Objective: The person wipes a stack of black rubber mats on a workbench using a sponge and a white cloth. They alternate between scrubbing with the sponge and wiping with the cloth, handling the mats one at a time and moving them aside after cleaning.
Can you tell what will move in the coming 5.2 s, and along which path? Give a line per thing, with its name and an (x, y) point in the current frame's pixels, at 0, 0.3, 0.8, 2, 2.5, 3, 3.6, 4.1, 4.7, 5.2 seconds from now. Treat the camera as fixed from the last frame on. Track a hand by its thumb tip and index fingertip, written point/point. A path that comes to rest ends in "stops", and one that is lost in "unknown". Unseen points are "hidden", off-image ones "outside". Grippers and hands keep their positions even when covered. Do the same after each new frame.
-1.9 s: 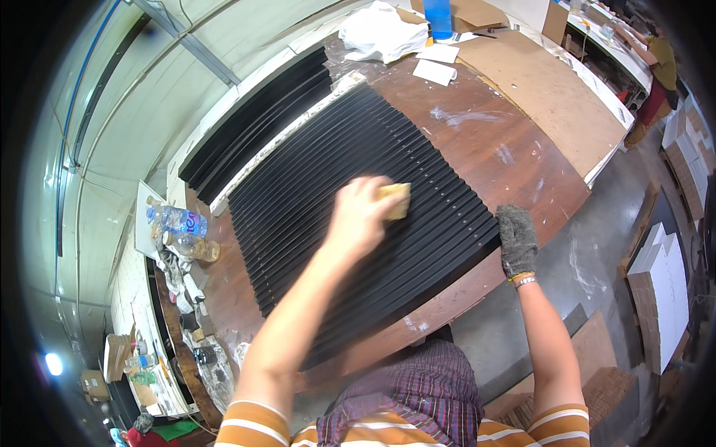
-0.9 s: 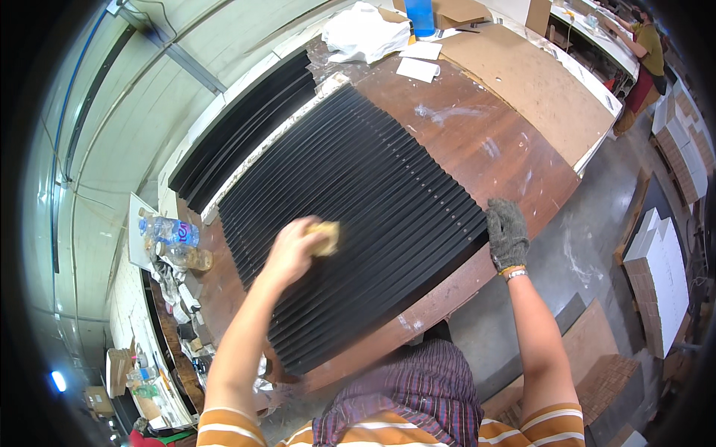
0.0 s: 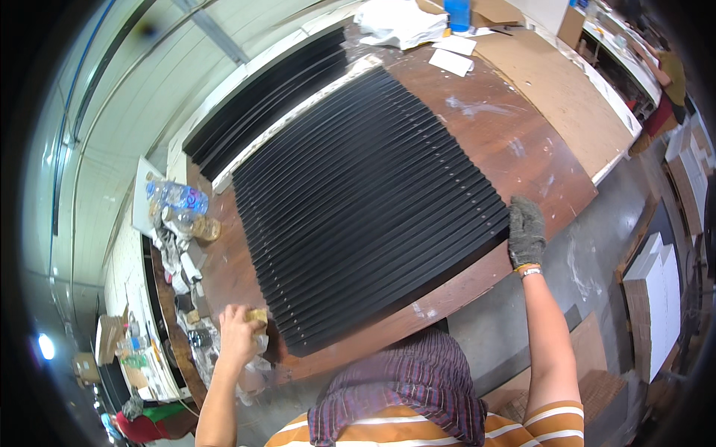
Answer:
yellow sponge: (256, 321) (365, 305) (312, 312) (266, 280) (312, 253) (412, 137) (269, 241) (459, 136) (273, 227) (409, 125)
left hand: (263, 330)/(270, 321) (333, 323)/(350, 312) (287, 324)/(297, 316) (266, 302)/(272, 286) (299, 279)/(310, 265) (399, 152)/(411, 139) (266, 248)/(274, 240) (441, 148)/(453, 134) (274, 230)/(278, 224) (392, 137)/(405, 125)
right hand: (514, 212)/(515, 202) (519, 211)/(518, 200) (523, 207)/(522, 197) (524, 207)/(523, 199) (519, 213)/(519, 203) (510, 218)/(513, 207) (509, 219)/(512, 208) (505, 218)/(508, 212) stops

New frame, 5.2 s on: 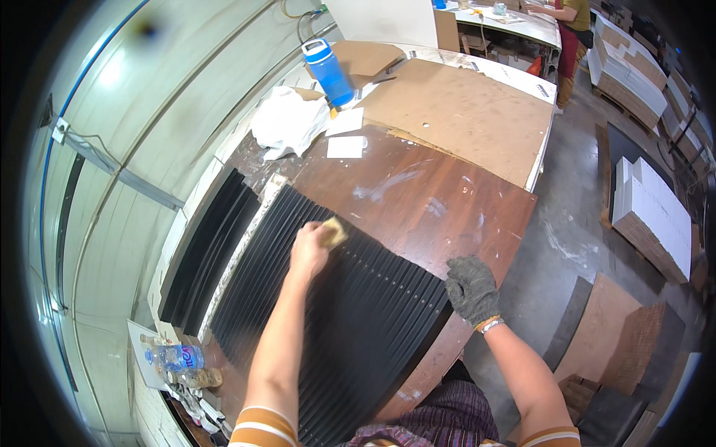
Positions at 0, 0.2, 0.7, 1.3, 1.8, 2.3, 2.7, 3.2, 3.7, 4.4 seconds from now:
yellow sponge: (331, 232) (277, 321) (293, 255) (253, 336) (299, 265) (232, 380) (283, 340) (280, 377) (270, 390) (265, 378)
left hand: (322, 251)/(328, 234) (267, 332)/(275, 320) (286, 272)/(288, 252) (248, 346)/(254, 335) (292, 288)/(291, 270) (234, 387)/(233, 374) (273, 358)/(278, 343) (268, 392)/(271, 381) (265, 405)/(268, 393) (267, 392)/(264, 381)
right hand: (449, 282)/(451, 275) (450, 282)/(452, 275) (453, 283)/(454, 275) (455, 283)/(454, 275) (458, 278)/(455, 269) (461, 273)/(458, 265) (464, 268)/(459, 260) (468, 263)/(463, 252) stops

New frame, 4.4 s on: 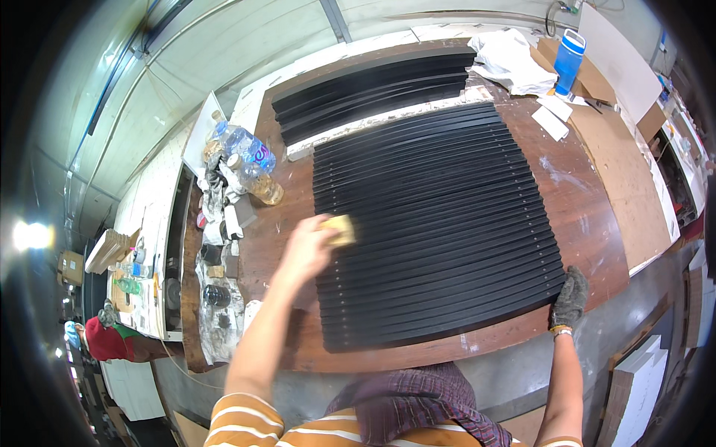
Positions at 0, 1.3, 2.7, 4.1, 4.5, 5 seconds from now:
yellow sponge: (339, 231) (351, 180) (449, 189) (296, 187) (493, 118) (359, 157)
left hand: (327, 246)/(336, 234) (347, 196)/(364, 185) (433, 195)/(451, 191) (307, 190)/(311, 185) (481, 122)/(495, 119) (355, 157)/(361, 154)
right hand: (569, 279)/(570, 271) (565, 282)/(566, 273) (555, 287)/(559, 281) (556, 288)/(559, 283) stops

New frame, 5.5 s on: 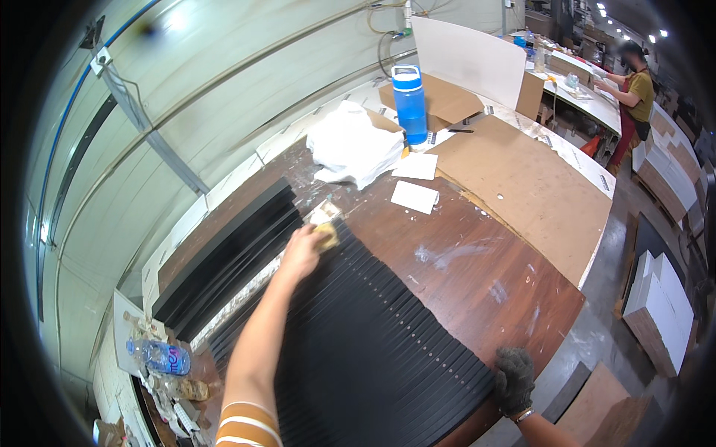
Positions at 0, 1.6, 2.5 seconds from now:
yellow sponge: (326, 236) (276, 291) (287, 269)
left hand: (313, 247)/(324, 236) (269, 299)/(280, 290) (280, 282)/(287, 267)

